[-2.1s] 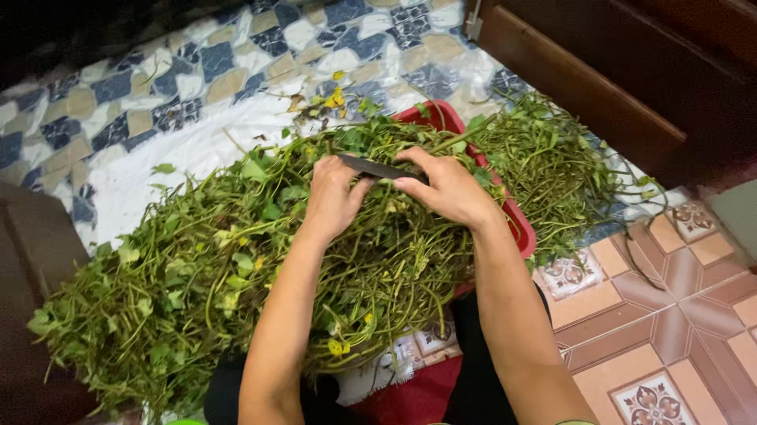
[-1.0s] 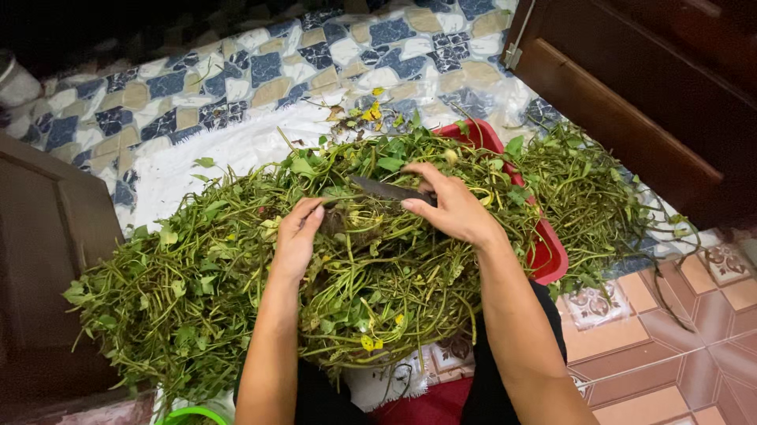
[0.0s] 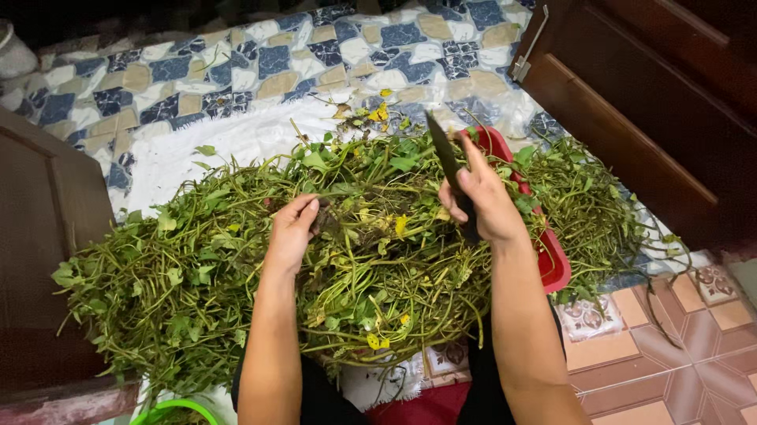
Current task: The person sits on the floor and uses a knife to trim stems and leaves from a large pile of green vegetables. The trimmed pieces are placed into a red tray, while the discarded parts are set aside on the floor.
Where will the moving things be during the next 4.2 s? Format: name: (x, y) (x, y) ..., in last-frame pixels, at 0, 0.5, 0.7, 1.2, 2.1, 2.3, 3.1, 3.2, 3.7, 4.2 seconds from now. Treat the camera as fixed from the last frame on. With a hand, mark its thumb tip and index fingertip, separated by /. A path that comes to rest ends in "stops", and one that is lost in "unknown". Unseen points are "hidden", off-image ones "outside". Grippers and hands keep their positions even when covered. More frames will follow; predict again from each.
dark-bladed knife: (450, 168) (463, 180) (410, 181) (404, 174) (425, 174) (536, 117) (377, 202) (392, 188) (426, 164) (377, 201)
vine stem with dark root end: (324, 210) (320, 206) (333, 204) (347, 208) (346, 211) hidden hidden hidden hidden hidden
left hand: (316, 202)/(325, 198) (310, 198)/(316, 197) (325, 199)/(332, 195) (339, 204)/(348, 199) (342, 201)/(342, 194) (346, 214)/(323, 196) (358, 204)/(346, 195) (358, 204)/(346, 195) (362, 210)/(352, 199) (374, 212)/(367, 211)
right hand: (462, 171)/(458, 131) (454, 180)/(454, 187) (416, 197)/(435, 142) (417, 194)/(420, 179) (427, 180)/(423, 171) (531, 135)/(588, 107) (390, 217)/(403, 152) (400, 203)/(409, 153) (426, 182)/(426, 147) (391, 214)/(377, 187)

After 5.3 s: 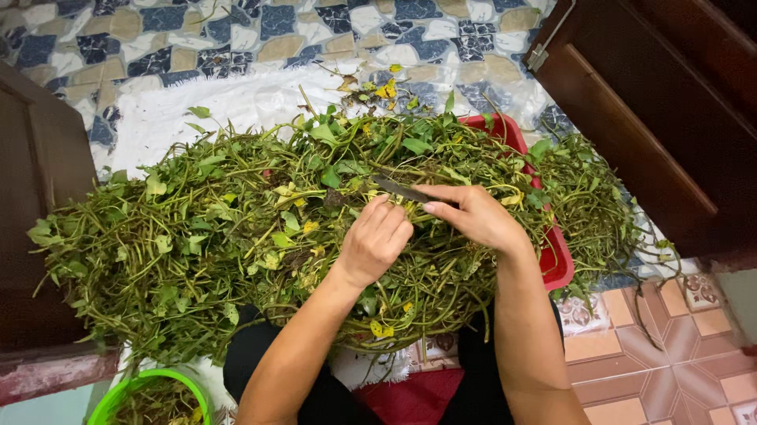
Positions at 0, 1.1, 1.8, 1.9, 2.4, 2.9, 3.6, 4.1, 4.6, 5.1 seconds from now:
dark-bladed knife: (408, 192) (409, 165) (483, 145) (478, 145) (398, 169) (463, 155) (385, 191) (427, 145) (391, 197) (401, 191)
left hand: (402, 227)/(403, 226) (378, 198)/(378, 196) (382, 211)/(384, 208) (373, 194)/(378, 190) (360, 187)/(357, 174) (361, 188)/(360, 174) (375, 197)/(378, 183) (398, 212)/(405, 205) (368, 195)/(376, 193) (374, 203)/(379, 192)
right hand: (426, 203)/(419, 181) (422, 184)/(418, 152) (489, 151)/(476, 134) (483, 153)/(495, 121) (414, 190)/(436, 134) (468, 160)/(459, 127) (413, 199)/(414, 163) (447, 162)/(456, 150) (410, 213)/(397, 179) (410, 208)/(401, 174)

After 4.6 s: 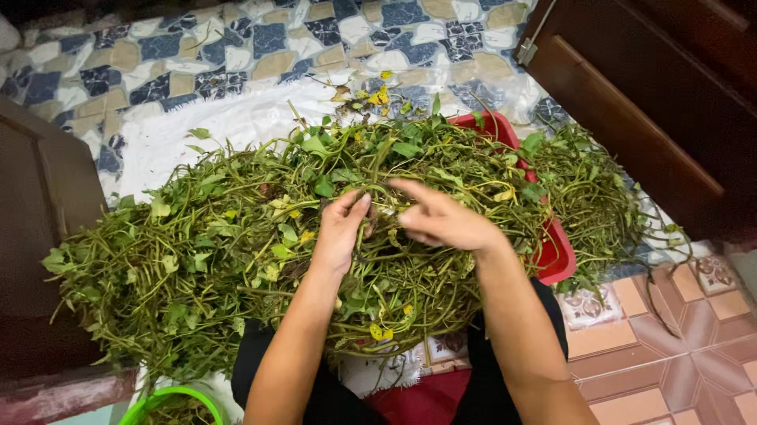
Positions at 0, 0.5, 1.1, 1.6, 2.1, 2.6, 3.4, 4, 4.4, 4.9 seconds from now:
dark-bladed knife: (388, 198) (398, 192) (538, 118) (421, 186) (426, 161) (397, 190) (549, 122) (426, 166) (387, 201) (448, 161)
left hand: (367, 198)/(376, 195) (373, 206)/(378, 194) (366, 206)/(371, 196) (365, 201)/(377, 199) (275, 177)/(287, 171) (316, 180)/(333, 182) (377, 246)/(351, 236) (379, 241)/(377, 231) (375, 209)/(370, 199) (364, 203)/(359, 201)
right hand: (407, 213)/(394, 180) (407, 208)/(397, 176) (530, 134)/(582, 102) (424, 186)/(408, 171) (429, 177)/(449, 158) (402, 221)/(387, 173) (543, 133)/(637, 97) (434, 189)/(432, 156) (397, 218)/(397, 163) (453, 173)/(449, 137)

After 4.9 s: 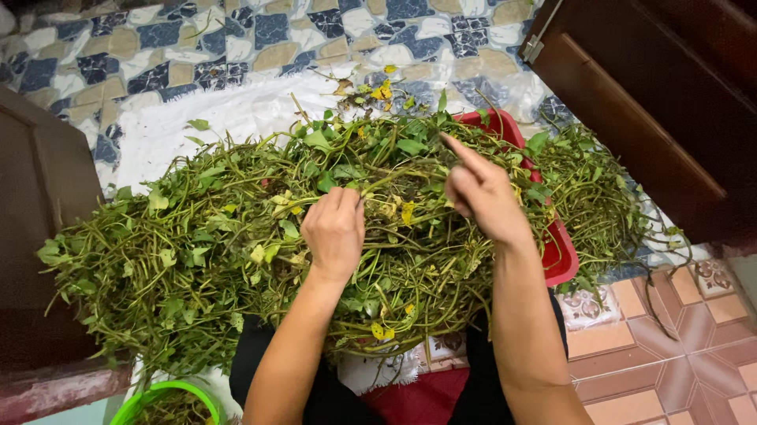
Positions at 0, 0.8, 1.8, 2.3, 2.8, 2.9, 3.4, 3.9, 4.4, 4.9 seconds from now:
dark-bladed knife: (447, 159) (394, 191) (397, 186) (390, 198) (416, 149) (420, 154) (369, 192) (410, 186) (432, 151) (577, 102)
long thick green stem: hidden hidden (383, 211) (380, 143) (402, 168) (399, 160) (391, 162) (397, 155) (390, 147) hidden
left hand: (361, 202)/(356, 200) (377, 213)/(381, 194) (368, 223)/(375, 209) (339, 194)/(348, 180) (353, 205)/(368, 196) (352, 198)/(364, 188) (369, 206)/(374, 193) (350, 199)/(356, 183) (345, 199)/(360, 189) (381, 218)/(392, 217)
right hand: (453, 172)/(448, 135) (404, 204)/(411, 173) (413, 201)/(404, 182) (408, 221)/(410, 151) (428, 171)/(427, 138) (429, 180)/(426, 137) (392, 209)/(378, 179) (427, 205)/(439, 153) (445, 173)/(453, 146) (570, 121)/(648, 96)

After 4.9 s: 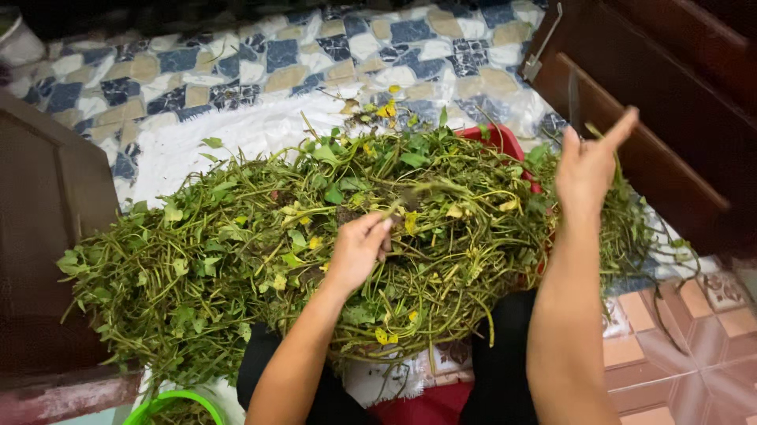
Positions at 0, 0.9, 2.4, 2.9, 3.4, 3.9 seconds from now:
dark-bladed knife: (575, 109) (389, 196) (433, 141) (431, 140) (413, 173) (515, 128)
left hand: (387, 222)/(398, 221) (352, 200)/(365, 203) (368, 221)/(369, 221) (392, 207)/(390, 197) (390, 203)/(390, 191) (371, 199)/(368, 193)
right hand: (568, 126)/(644, 102) (409, 212)/(408, 167) (437, 159)/(457, 116) (440, 160)/(445, 138) (414, 197)/(416, 181) (487, 138)/(488, 142)

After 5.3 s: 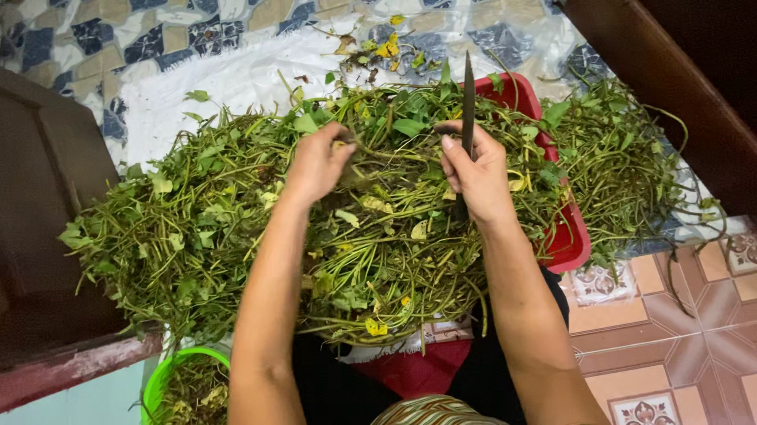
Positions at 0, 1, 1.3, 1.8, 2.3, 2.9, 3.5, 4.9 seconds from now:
dark-bladed knife: (468, 124) (466, 127) (466, 124) (468, 122) (488, 117) (488, 116) (475, 119) (480, 117)
left hand: (349, 153)/(348, 141) (365, 157)/(380, 134) (387, 214)/(385, 186) (333, 140)/(336, 138) (388, 166)/(382, 155) (431, 176)/(413, 164) (387, 149)/(381, 135) (394, 172)/(386, 154)
right hand: (445, 141)/(439, 128) (445, 145)/(438, 135) (445, 144)/(437, 133) (448, 143)/(440, 132) (464, 139)/(457, 126) (465, 135)/(459, 125) (455, 139)/(451, 128) (476, 139)/(481, 142)

